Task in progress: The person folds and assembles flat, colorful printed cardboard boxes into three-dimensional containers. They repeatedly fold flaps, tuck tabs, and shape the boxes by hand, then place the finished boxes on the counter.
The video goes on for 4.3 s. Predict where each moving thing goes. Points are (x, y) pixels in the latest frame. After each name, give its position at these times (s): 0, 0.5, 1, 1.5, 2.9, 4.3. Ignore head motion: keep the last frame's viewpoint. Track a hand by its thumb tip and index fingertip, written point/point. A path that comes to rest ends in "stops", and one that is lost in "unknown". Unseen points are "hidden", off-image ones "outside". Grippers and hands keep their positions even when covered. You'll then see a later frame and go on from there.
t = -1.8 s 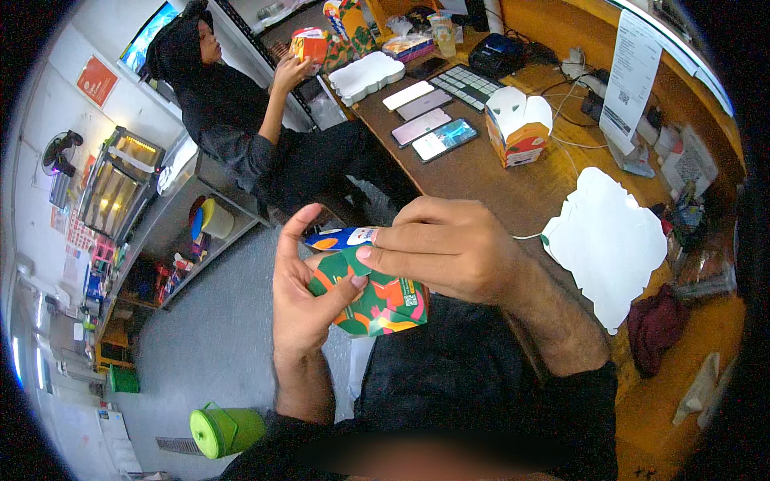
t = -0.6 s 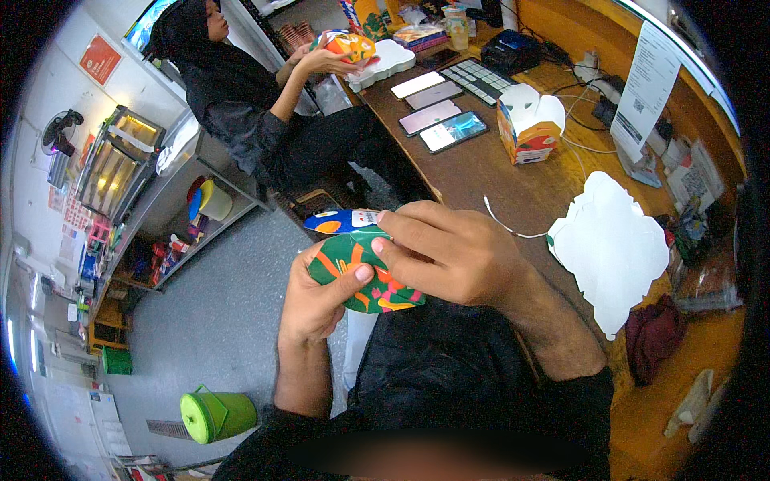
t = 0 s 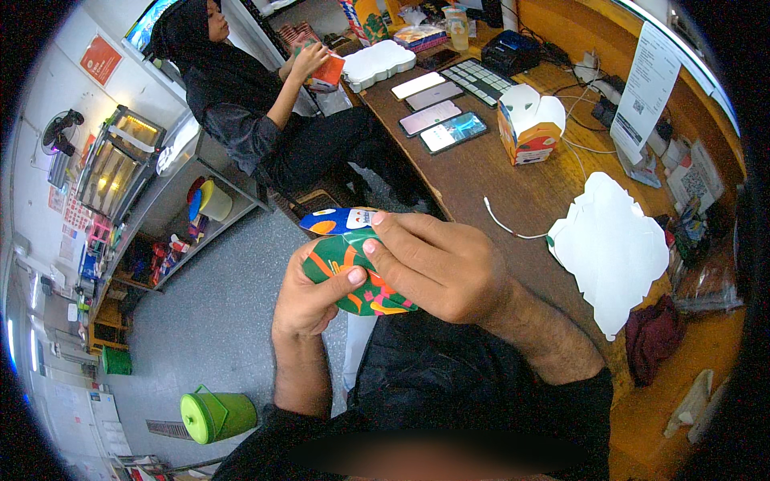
colorful printed cardboard box: (356, 265) (357, 274) (353, 261) (355, 253) (267, 294) (527, 190)
left hand: (358, 275)/(363, 243) (356, 277)/(361, 242) (350, 257)/(341, 222) (370, 266)/(354, 230) (345, 392)/(350, 385) (177, 471)/outside
right hand: (395, 274)/(376, 248) (392, 276)/(380, 245) (394, 265)/(371, 245) (389, 248)/(374, 225) (377, 388)/(328, 272) (514, 230)/(560, 193)

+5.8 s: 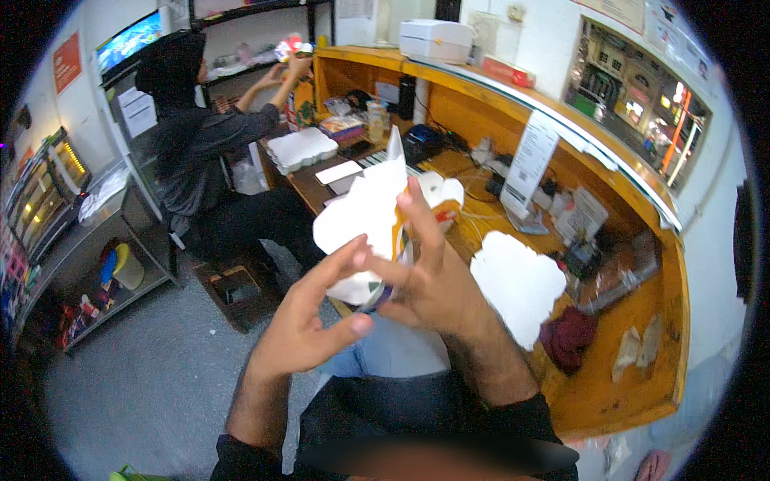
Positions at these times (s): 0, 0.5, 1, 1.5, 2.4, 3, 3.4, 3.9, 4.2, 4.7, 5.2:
colorful printed cardboard box: (365, 226) (377, 263) (359, 265) (358, 260) (348, 264) (351, 277) (348, 264) (354, 272) (364, 257) (339, 264) (333, 265)
left hand: (370, 320)/(361, 243) (363, 310)/(361, 276) (366, 323)/(366, 306) (368, 321)/(357, 296) (357, 322)/(362, 312) (356, 319)/(353, 314) (354, 312)/(360, 299) (379, 338)/(379, 290) (262, 317)/(311, 255) (358, 302)/(339, 275) (361, 297)/(340, 272)
right hand: (382, 296)/(359, 257) (404, 295)/(396, 234) (391, 312)/(383, 283) (390, 313)/(384, 290) (388, 315)/(385, 300) (390, 317)/(392, 303) (386, 311)/(387, 293) (394, 293)/(396, 281) (399, 301)/(406, 288) (390, 300)/(396, 289) (392, 287)/(399, 280)

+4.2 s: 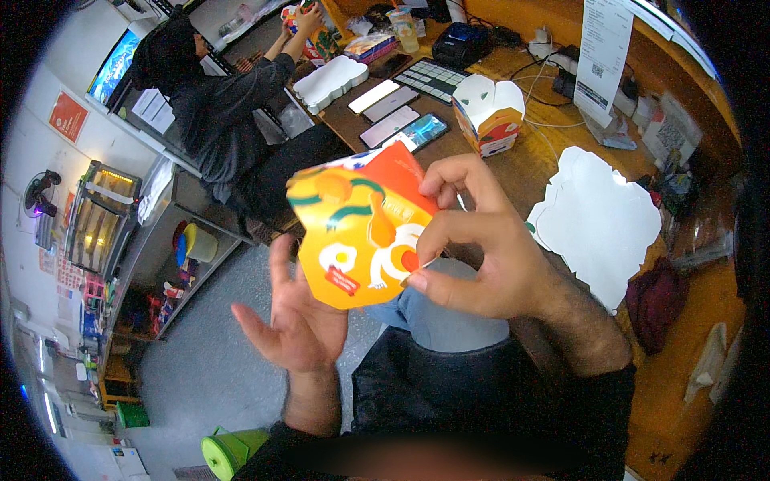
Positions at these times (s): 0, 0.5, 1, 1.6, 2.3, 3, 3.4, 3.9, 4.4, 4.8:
colorful printed cardboard box: (365, 225) (343, 233) (331, 238) (345, 231) (353, 242) (339, 232) (353, 238) (349, 238) (361, 256) (377, 247)
left hand: (242, 328)/(305, 228) (378, 275)/(356, 240) (380, 271)/(355, 237) (371, 285)/(348, 240) (388, 296)/(360, 247) (383, 270)/(350, 235) (394, 274)/(363, 240) (387, 271)/(357, 235) (363, 281)/(362, 249) (385, 280)/(374, 239)
right hand: (422, 280)/(430, 262) (414, 275)/(419, 260) (412, 260)/(421, 250) (410, 264)/(408, 244) (400, 266)/(409, 221) (387, 259)/(414, 250) (397, 251)/(419, 257) (409, 227)/(422, 219) (390, 282)/(372, 232) (396, 275)/(377, 231)

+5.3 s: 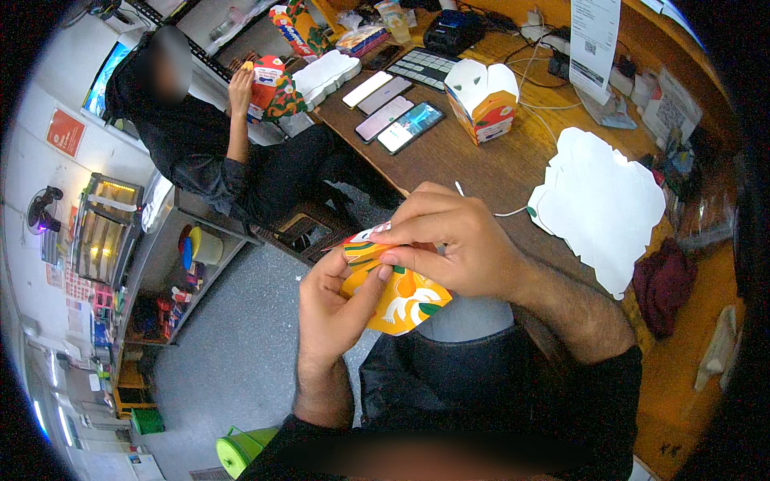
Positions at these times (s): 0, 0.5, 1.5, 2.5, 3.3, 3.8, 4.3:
colorful printed cardboard box: (391, 284) (395, 293) (378, 286) (371, 287) (372, 285) (371, 265) (360, 223)
left hand: (386, 269)/(374, 235) (379, 275)/(381, 249) (372, 270)/(341, 240) (360, 269)/(333, 245) (383, 287)/(339, 275) (383, 323)/(365, 319) (373, 301)/(297, 285)
right hand: (395, 257)/(385, 239) (396, 255)/(376, 232) (410, 266)/(386, 259) (416, 281)/(389, 265) (398, 275)/(369, 251) (390, 335)/(347, 216) (401, 293)/(414, 127)

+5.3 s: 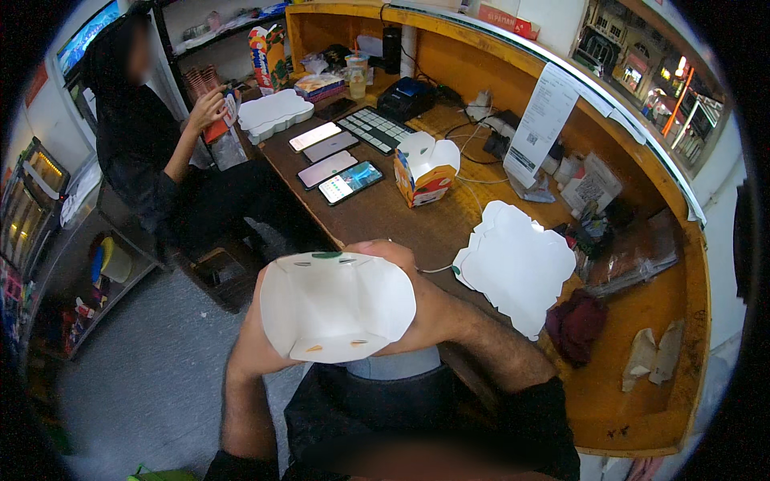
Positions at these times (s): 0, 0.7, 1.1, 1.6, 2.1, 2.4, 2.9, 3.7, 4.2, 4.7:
colorful printed cardboard box: (337, 305) (451, 125) (442, 136) (421, 149) (406, 158) (415, 151) stops
assembled colorful cardboard box stack: (425, 171) (425, 171) (425, 171) (425, 171) (402, 185) stops
left hand: (331, 352)/(291, 256) outside/(126, 452) outside/(130, 462) outside/(143, 473) outside outside outside/(238, 457) outside/(313, 409) outside/(335, 382) outside/(330, 367)
right hand: (362, 353)/(365, 239) (427, 148)/(475, 137) (425, 158)/(470, 146) (412, 163)/(437, 136) (420, 186)/(425, 163) (424, 153)/(434, 124) (473, 239)/(486, 212) (456, 275)/(457, 232) (448, 277)/(451, 230) (472, 277)/(469, 241)

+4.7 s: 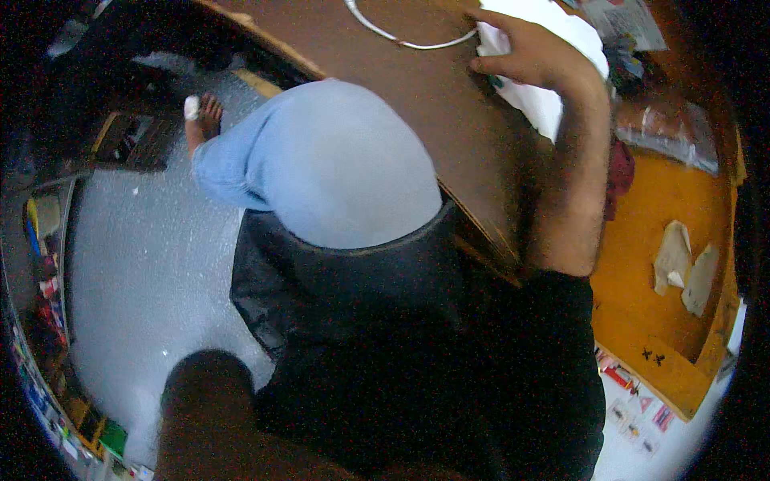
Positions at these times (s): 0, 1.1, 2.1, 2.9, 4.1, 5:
flat printed cardboard box blank: (541, 54) (541, 54) (541, 54) (555, 67) hidden hidden
right hand: (481, 65)/(473, 16) (497, 51)/(476, 22) (466, 68)/(493, 35) (471, 70)/(470, 66) unknown

